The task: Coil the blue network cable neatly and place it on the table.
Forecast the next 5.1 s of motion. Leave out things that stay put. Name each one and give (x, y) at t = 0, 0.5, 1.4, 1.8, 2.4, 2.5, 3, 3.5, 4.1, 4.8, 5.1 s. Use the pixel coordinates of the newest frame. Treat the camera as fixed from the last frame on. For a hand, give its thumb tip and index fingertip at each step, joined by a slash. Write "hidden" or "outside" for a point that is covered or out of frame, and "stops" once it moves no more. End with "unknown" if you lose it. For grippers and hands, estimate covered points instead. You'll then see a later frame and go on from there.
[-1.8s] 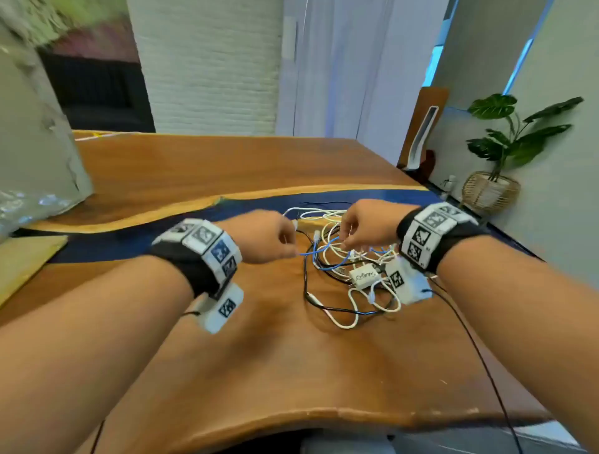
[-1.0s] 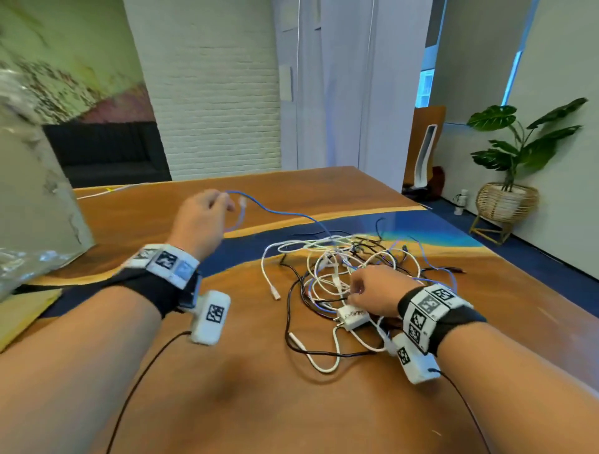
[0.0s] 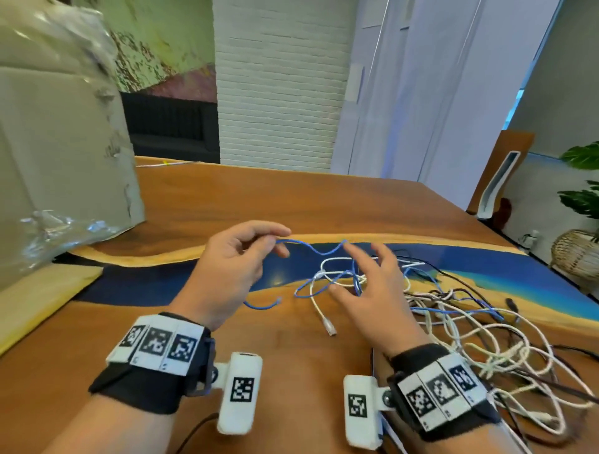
blue network cable: (323, 253) (324, 281) (373, 343) (244, 253) (284, 256) (300, 273) (314, 312) (304, 280) (319, 293) (316, 280) (310, 297)
left hand: (266, 236)/(285, 232) (251, 233)/(245, 260) (338, 326)/(344, 314) (192, 224)/(213, 239) (215, 239)/(227, 223) (224, 256)/(248, 243) (337, 310)/(339, 282) (255, 247)/(257, 269) (290, 267)/(296, 272) (293, 281)/(314, 263) (287, 273)/(295, 276)
right hand: (329, 284)/(344, 241) (357, 293)/(356, 293) (348, 282)/(330, 275) (341, 313)/(335, 292) (343, 323)/(343, 328) (360, 288)/(355, 291) (337, 298)/(326, 297) (389, 268)/(375, 265) (377, 260)/(365, 236) (344, 284)/(362, 255) (341, 290)/(334, 285)

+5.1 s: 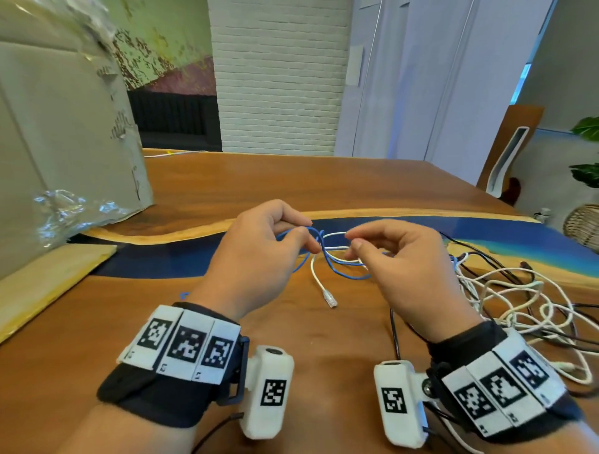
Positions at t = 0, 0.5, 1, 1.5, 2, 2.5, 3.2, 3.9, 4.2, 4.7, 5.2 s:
blue network cable: (326, 249) (322, 237) (302, 231) (341, 269) (331, 256) (313, 246) (331, 263) (309, 249) (296, 235) (333, 256) (300, 228)
left hand: (302, 226)/(310, 228) (303, 217)/(288, 259) (276, 184)/(304, 170) (330, 260)/(340, 287) (316, 225)/(348, 234) (312, 221)/(319, 216) (315, 230)/(310, 265) (305, 217)/(325, 210) (287, 209)/(303, 198) (330, 243)/(337, 277) (288, 198)/(318, 193)
right hand: (357, 242)/(349, 237) (384, 220)/(361, 226) (333, 268)/(302, 266) (344, 270)/(341, 275) (353, 248)/(331, 244) (312, 308)/(317, 328) (377, 234)/(369, 234) (311, 294)/(339, 334) (303, 305)/(295, 321) (347, 249)/(370, 273) (329, 265)/(306, 269)

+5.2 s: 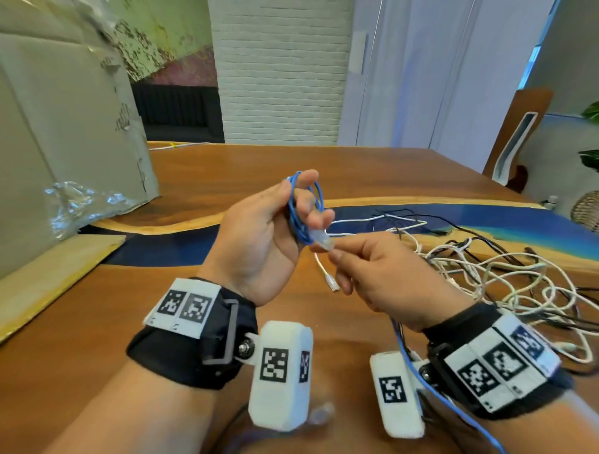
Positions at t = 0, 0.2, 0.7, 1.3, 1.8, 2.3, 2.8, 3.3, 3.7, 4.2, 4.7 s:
blue network cable: (304, 213) (301, 221) (327, 249) (332, 250) (331, 247) (337, 244) (279, 223) (324, 252) (316, 227) (296, 219) (323, 255)
left hand: (291, 183)/(321, 178) (303, 197)/(313, 187) (320, 233)/(306, 265) (321, 214)/(334, 246) (324, 213)/(345, 249) (321, 206)/(341, 227) (275, 193)/(295, 208) (321, 217)/(308, 254) (293, 182)/(293, 216) (293, 198)/(300, 193) (326, 218)/(315, 269)
right hand: (333, 249)/(310, 253) (313, 278)/(297, 286) (341, 253)/(325, 241) (355, 220)/(336, 244) (345, 221)/(342, 253) (354, 216)/(330, 227) (305, 294)/(292, 296) (347, 230)/(331, 225) (358, 223)/(350, 222) (323, 285)/(311, 301) (377, 212)/(354, 210)

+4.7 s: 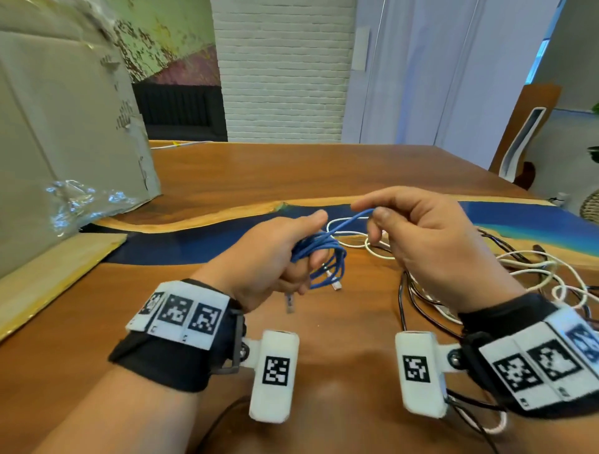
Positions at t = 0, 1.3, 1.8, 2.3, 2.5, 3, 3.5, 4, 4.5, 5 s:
blue network cable: (324, 253) (315, 240) (329, 245) (303, 247) (298, 252) (314, 265) (325, 239) (312, 237) (311, 246) (317, 231)
left hand: (327, 215)/(316, 267) (305, 197)/(308, 238) (324, 196)/(321, 242) (304, 208)/(290, 236) (309, 217)/(306, 226) (343, 247)/(344, 252) (318, 199)/(322, 218) (318, 199)/(329, 210) (323, 211)/(330, 222) (308, 194)/(323, 207)
right hand: (380, 209)/(356, 206) (317, 247)/(326, 208) (334, 245)/(350, 210) (345, 231)/(331, 218) (347, 231)/(334, 213) (380, 225)/(365, 207) (356, 219)/(340, 214) (342, 226)/(323, 226) (321, 242)/(315, 235) (321, 238)/(337, 227)

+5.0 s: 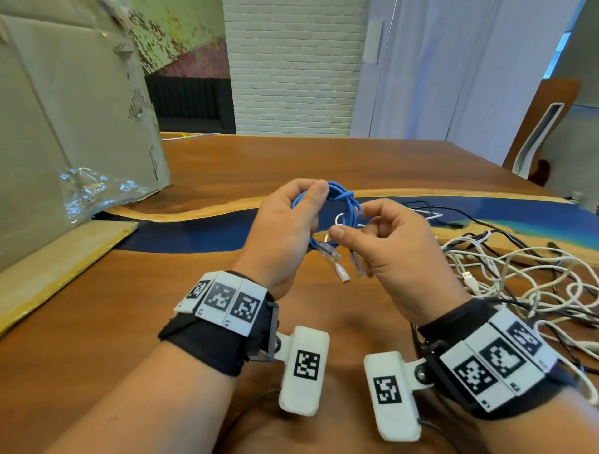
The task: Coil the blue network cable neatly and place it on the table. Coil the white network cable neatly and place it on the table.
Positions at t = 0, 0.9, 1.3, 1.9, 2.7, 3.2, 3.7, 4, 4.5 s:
blue network cable: (331, 215) (327, 211) (266, 216) (229, 239) stops
white network cable: (412, 217) (412, 217) (412, 217) (412, 217) (424, 212) (447, 223) (421, 147) (376, 181) (356, 183)
thin black cable: (421, 205) (421, 205) (421, 205) (421, 205) (421, 205) (421, 205) (416, 155) (390, 181) (397, 190)
left hand: (319, 183)/(334, 196) (314, 207)/(326, 192) (263, 210)/(265, 216) (220, 232)/(207, 232) (366, 206)/(361, 211) (388, 254)/(388, 240) (316, 188)/(330, 190) (299, 209)/(314, 210) (285, 196)/(295, 207)
right hand: (331, 228)/(347, 218) (345, 224)/(353, 225) (363, 215)/(364, 217) (384, 207)/(382, 206) (431, 202)/(435, 197) (415, 227)/(414, 210) (440, 217)/(434, 198) (427, 221)/(411, 213) (442, 204)/(433, 198)

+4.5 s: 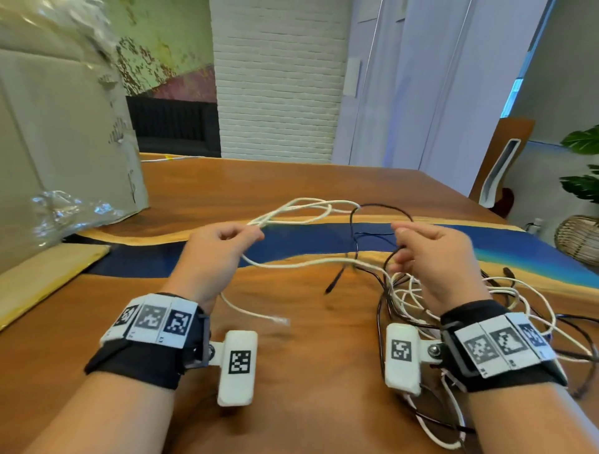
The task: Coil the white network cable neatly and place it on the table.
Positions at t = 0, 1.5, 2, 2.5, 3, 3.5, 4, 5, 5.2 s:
white network cable: (299, 225) (331, 226) (329, 238) (321, 231) (316, 238) (313, 247) (296, 231) (318, 246) (332, 246)
thin black cable: (360, 220) (356, 260) stops
left hand: (255, 225)/(264, 235) (261, 243)/(271, 240) (313, 253)/(317, 275) (261, 220)/(264, 243) (289, 232)/(292, 250) (264, 223)/(270, 241) (195, 207)/(208, 208) (276, 217)/(283, 206) (302, 223)/(314, 249)
right hand: (399, 234)/(392, 229) (367, 245)/(360, 237) (357, 259)/(347, 236) (418, 223)/(418, 201) (390, 212)/(382, 211) (400, 231)/(388, 212) (439, 242)/(423, 212) (349, 243)/(346, 249) (354, 247)/(354, 241)

